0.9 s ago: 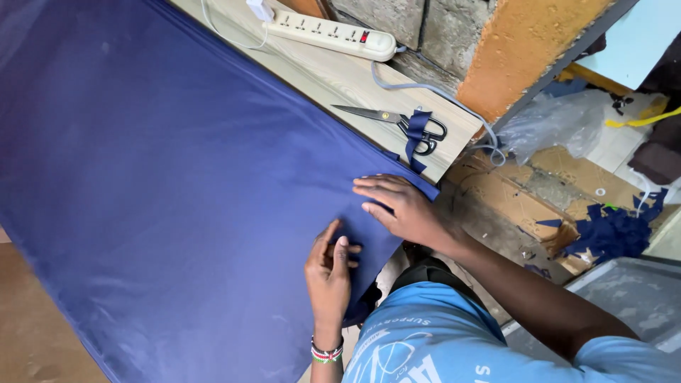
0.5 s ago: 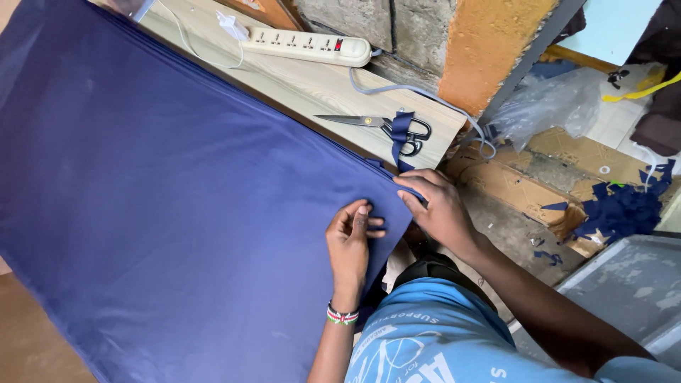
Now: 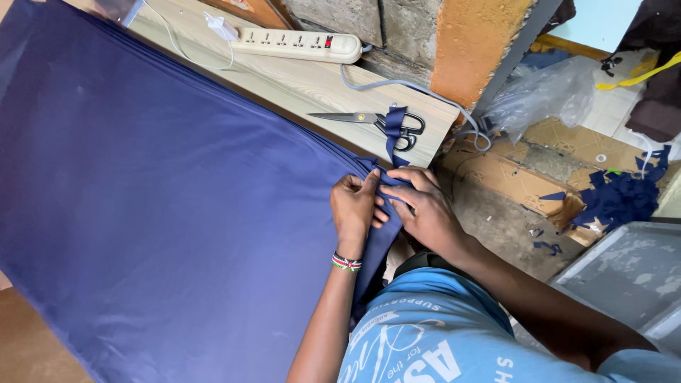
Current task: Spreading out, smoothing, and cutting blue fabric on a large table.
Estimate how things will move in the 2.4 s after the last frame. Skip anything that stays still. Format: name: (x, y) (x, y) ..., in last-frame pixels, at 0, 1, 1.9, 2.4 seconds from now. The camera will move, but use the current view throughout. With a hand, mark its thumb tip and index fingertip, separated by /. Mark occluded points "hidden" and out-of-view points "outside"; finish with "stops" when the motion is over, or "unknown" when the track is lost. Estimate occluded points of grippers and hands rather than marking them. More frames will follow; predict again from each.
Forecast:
large blue fabric: (170, 202) (169, 209) stops
left hand: (379, 172)/(375, 189) (370, 180)/(372, 196) (367, 183)/(370, 198) (365, 186)/(368, 199)
right hand: (394, 200)/(380, 189) (382, 189)/(374, 181) (375, 190)/(373, 181) (395, 192)/(390, 173)

